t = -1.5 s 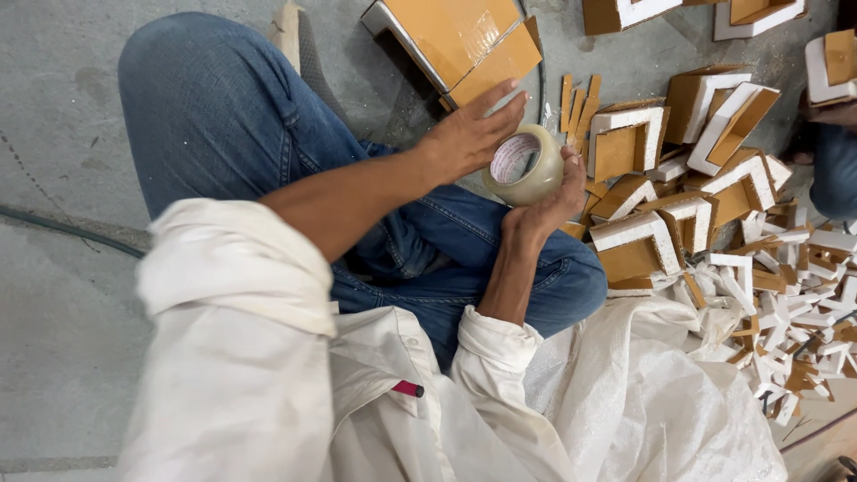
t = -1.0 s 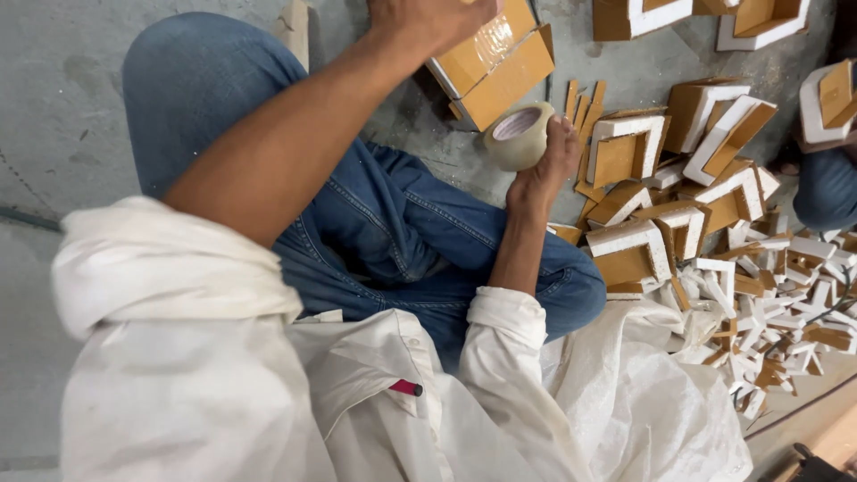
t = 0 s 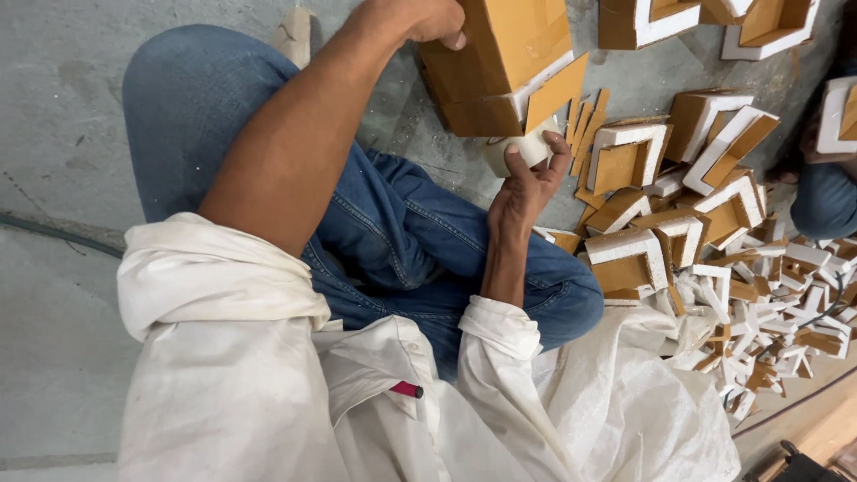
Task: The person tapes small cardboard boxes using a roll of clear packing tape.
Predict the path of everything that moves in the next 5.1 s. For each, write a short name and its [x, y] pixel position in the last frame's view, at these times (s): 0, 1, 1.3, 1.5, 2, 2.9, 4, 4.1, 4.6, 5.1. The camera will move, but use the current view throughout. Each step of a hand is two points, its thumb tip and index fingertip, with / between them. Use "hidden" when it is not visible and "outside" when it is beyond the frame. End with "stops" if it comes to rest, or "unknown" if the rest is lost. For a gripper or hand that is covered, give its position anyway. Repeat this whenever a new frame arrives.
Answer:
roll of clear packing tape: [522, 149] [485, 162] [472, 170] [474, 166] [484, 174] [537, 155] [528, 168] [525, 173] [524, 75] [561, 48]
foam-lined cardboard box: [506, 64] [498, 74] [507, 71] [504, 68] [489, 59] [489, 67] [497, 49] [493, 45] [485, 42] [481, 41]
left hand: [464, 34]/[445, 18] [492, 47]/[469, 7] [482, 49]/[464, 4] [486, 55]/[469, 10] [503, 134]/[498, 30] [488, 128]/outside [496, 120]/outside [493, 117]/outside [497, 110]/outside [493, 100]/outside
right hand: [513, 149]/[549, 134] [521, 141]/[531, 140] [509, 137]/[513, 137] [515, 128]/[511, 132] [513, 128]/[513, 131] [557, 112]/[570, 115] [533, 114]/[531, 106] [527, 87]/[525, 80] outside outside

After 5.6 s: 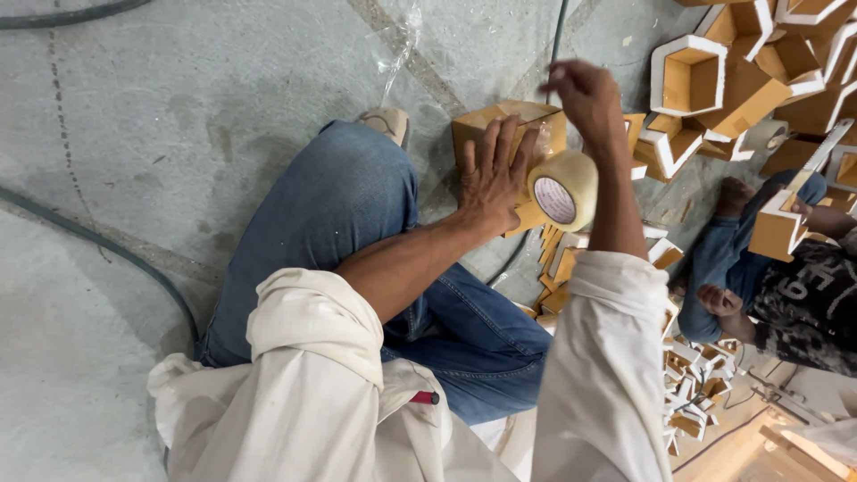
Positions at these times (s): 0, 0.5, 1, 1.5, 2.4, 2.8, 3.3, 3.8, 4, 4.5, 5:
roll of clear packing tape: [562, 191] [562, 191] [559, 203] [567, 235] [497, 257] [495, 256] [498, 258] [515, 265] [506, 271] [506, 277] [494, 283]
foam-lined cardboard box: [512, 161] [512, 166] [512, 164] [528, 182] [529, 194] [528, 188] [535, 196] [523, 180] [521, 179] [513, 180] [522, 180]
left hand: [509, 218]/[530, 128] [510, 221]/[525, 128] [508, 219]/[536, 122] [517, 233]/[525, 126] [515, 239]/[530, 141] [519, 255]/[552, 217] [530, 198]/[544, 152] [523, 255]/[539, 223] [534, 247]/[543, 232] [513, 244]/[524, 227] [517, 252]/[533, 231]
right hand: [556, 74]/[553, 72] [518, 72]/[513, 94] [557, 162]/[584, 132] [572, 254]/[607, 212] [507, 262]/[552, 220] [500, 253]/[554, 218] [502, 257]/[560, 222] [505, 269]/[567, 218] [517, 269]/[559, 225] [515, 258]/[529, 220] [514, 250]/[510, 230]

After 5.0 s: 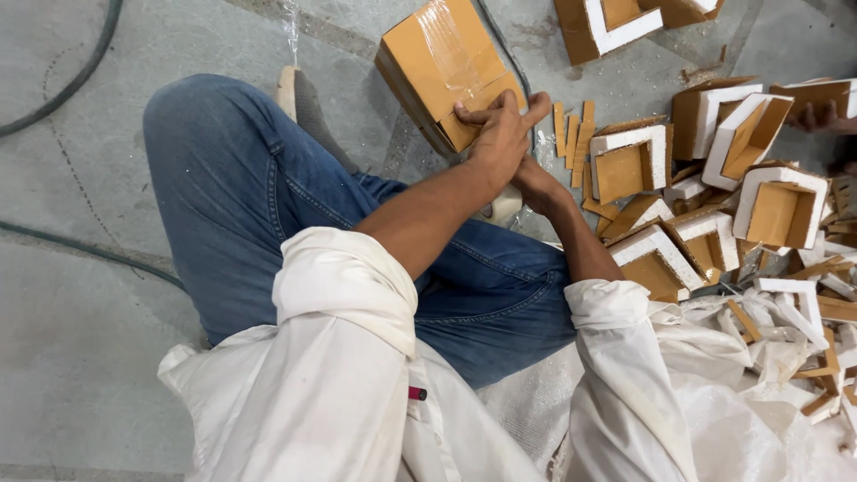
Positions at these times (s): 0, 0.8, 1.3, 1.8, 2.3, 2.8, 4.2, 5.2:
roll of clear packing tape: [501, 205] [502, 205] [511, 194] [518, 190] [522, 191] [526, 195] [510, 112] [501, 118]
foam-lined cardboard box: [450, 72] [450, 71] [442, 67] [428, 69] [429, 69] [450, 77] [415, 86] [411, 87]
left hand: [484, 155]/[495, 125] [484, 149]/[494, 122] [477, 110]/[480, 96] [455, 104]/[495, 41] [471, 90]/[494, 26] [440, 61]/[409, 48] [455, 59]/[466, 15] [452, 127]/[453, 111]
right hand: [492, 157]/[496, 141] [492, 160]/[492, 150] [506, 183]/[500, 182] [520, 171]/[510, 174] [523, 169]/[513, 172] [535, 172]/[525, 174] [496, 101]/[523, 85] [481, 111]/[514, 91]

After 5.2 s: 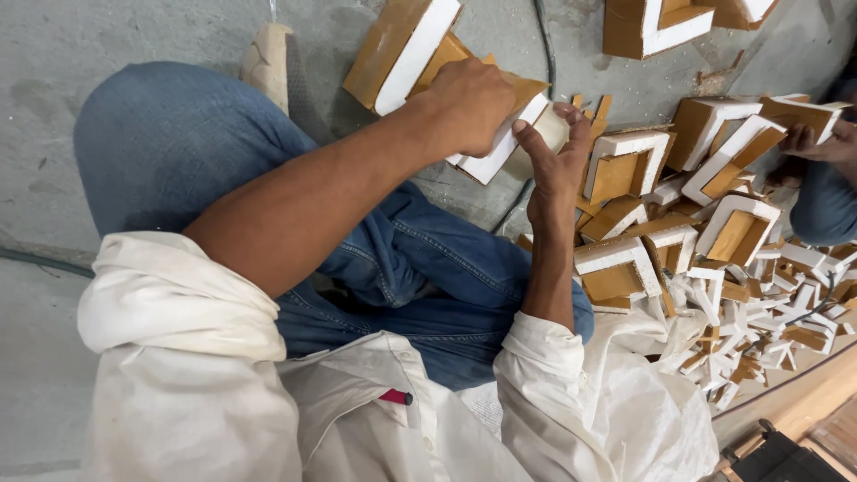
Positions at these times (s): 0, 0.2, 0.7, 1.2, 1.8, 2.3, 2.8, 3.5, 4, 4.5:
roll of clear packing tape: [540, 138] [534, 141] [534, 143] [543, 114] [555, 99] [532, 184] [484, 202] [494, 169] [486, 155] [481, 156]
foam-lined cardboard box: [446, 83] [446, 83] [442, 91] [441, 89] [445, 92] [424, 67] [430, 57] [435, 49] [426, 45] [422, 43]
left hand: [479, 132]/[482, 111] [477, 172]/[473, 149] [448, 179]/[459, 140] [465, 150]/[472, 131] [474, 145]/[475, 139] [473, 107]/[481, 41] [507, 189]/[502, 173] [495, 14]/[480, 10] [496, 22]/[478, 23] [476, 9]/[455, 25]
right hand: [521, 127]/[558, 107] [520, 127]/[550, 108] [524, 122]/[546, 108] [524, 101]/[552, 85] [531, 97]/[561, 81] [580, 172]/[574, 148] [526, 177]/[538, 133] [493, 167]/[497, 145] [485, 162]/[487, 141] [481, 145]/[479, 133]

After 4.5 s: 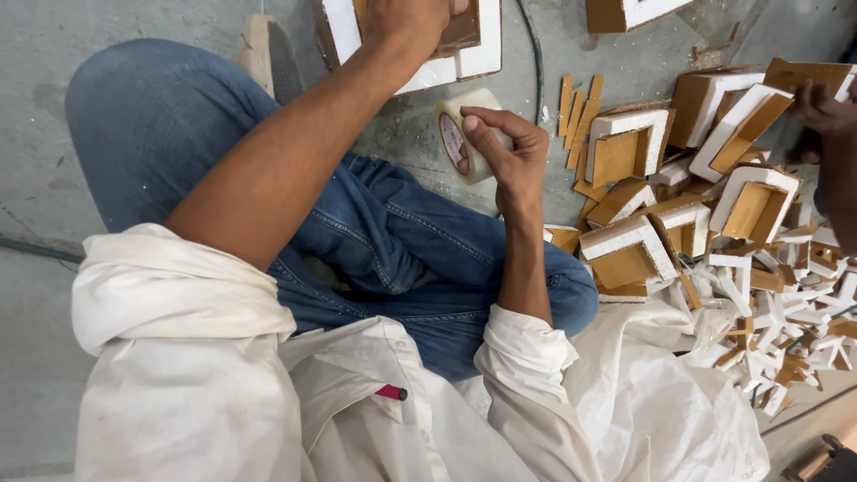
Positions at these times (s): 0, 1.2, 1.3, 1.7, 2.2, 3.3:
roll of clear packing tape: [470, 135] [449, 132] [446, 133] [447, 136] [468, 136] [482, 172]
foam-lined cardboard box: [408, 33] [409, 48] [406, 46] [403, 45] [416, 38] [423, 85]
left hand: outside/[441, 15] [440, 19]/[435, 14] [455, 27]/[446, 25] [425, 132]/[431, 61] [426, 93]/[421, 65] [435, 66]/[450, 25]
right hand: [469, 124]/[467, 113] [450, 117]/[444, 112] [449, 115]/[442, 112] [448, 113]/[443, 112] [457, 133]/[466, 99] [488, 131]/[478, 124]

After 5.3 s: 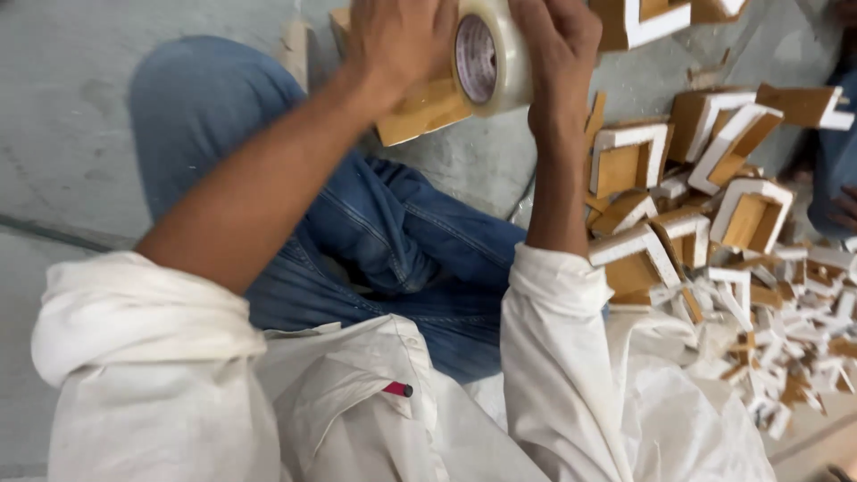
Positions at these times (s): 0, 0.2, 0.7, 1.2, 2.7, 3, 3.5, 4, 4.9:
roll of clear packing tape: [493, 56] [490, 11] [504, 96] [467, 132] [476, 122] [479, 117] [478, 146] [466, 166] [454, 162]
foam-lined cardboard box: hidden [423, 37] [428, 34] [433, 34] [441, 89] [444, 88] [450, 93] [448, 86] [446, 73]
right hand: [529, 1]/[521, 4] outside [513, 71]/[506, 57] [475, 111]/[469, 100] [467, 94]/[508, 88] [462, 108]/[506, 86] [474, 126]/[506, 120] [477, 119]/[474, 114] [471, 122]/[453, 118]

